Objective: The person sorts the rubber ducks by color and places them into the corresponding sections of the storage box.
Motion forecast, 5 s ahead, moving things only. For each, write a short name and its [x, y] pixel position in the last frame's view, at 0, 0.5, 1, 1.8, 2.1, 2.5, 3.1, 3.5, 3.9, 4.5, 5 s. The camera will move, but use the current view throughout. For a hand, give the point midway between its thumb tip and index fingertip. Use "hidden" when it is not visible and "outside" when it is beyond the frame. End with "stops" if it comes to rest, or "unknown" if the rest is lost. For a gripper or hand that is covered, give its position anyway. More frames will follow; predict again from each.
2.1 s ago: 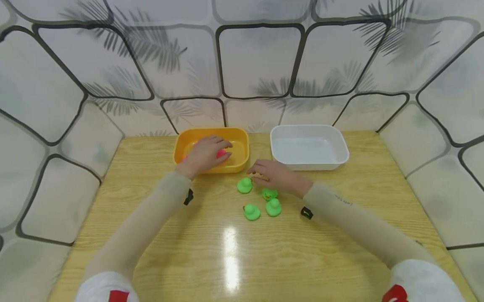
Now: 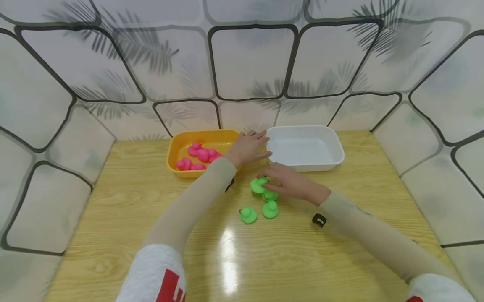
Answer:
green rubber duck: [258, 185] [275, 171] [296, 150] [305, 136] [318, 149] stops
right hand: [261, 183] [279, 169] [300, 146] [309, 133] [310, 137] [311, 145] [303, 163] [295, 175] [283, 190] [270, 202] [269, 205]

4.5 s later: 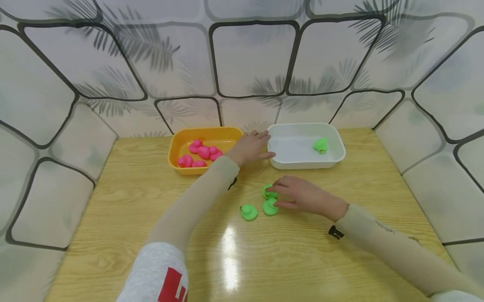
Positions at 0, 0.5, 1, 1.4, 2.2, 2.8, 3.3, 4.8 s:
green rubber duck: [270, 207] [270, 207] [270, 207] [272, 208] [292, 201] [304, 179] [312, 157] [310, 155]
right hand: [270, 199] [269, 202] [269, 205] [273, 206] [295, 200] [307, 178] [314, 157] [314, 161]

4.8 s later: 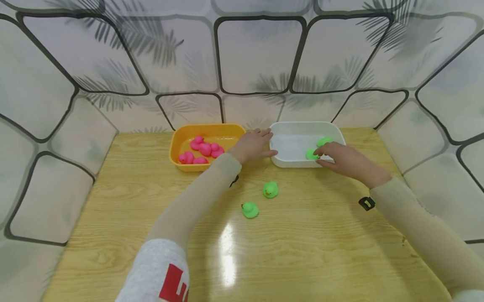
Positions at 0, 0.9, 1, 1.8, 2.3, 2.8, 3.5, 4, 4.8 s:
green rubber duck: [271, 190] [271, 190] [271, 190] [270, 191] [274, 195] [286, 195] [299, 176] [306, 151] [312, 134]
right hand: [316, 160] [286, 185] [283, 188] [269, 192] [273, 195] [284, 194] [299, 175] [305, 150] [309, 133]

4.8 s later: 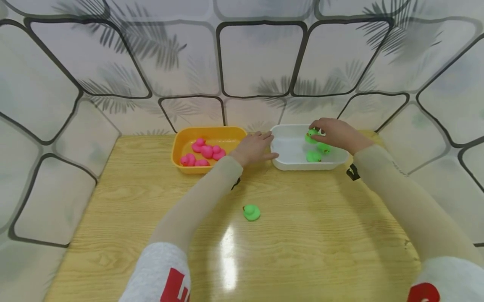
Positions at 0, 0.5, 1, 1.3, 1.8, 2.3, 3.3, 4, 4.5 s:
green rubber duck: [312, 137] [296, 141] stops
green rubber duck: [252, 212] [252, 212] [252, 212] [252, 212] [252, 212] [252, 212] [251, 212] [259, 215] [272, 210]
right hand: [310, 135] [309, 133] [310, 143] [310, 150] [305, 164] [290, 184] [253, 211] [256, 214] [270, 209]

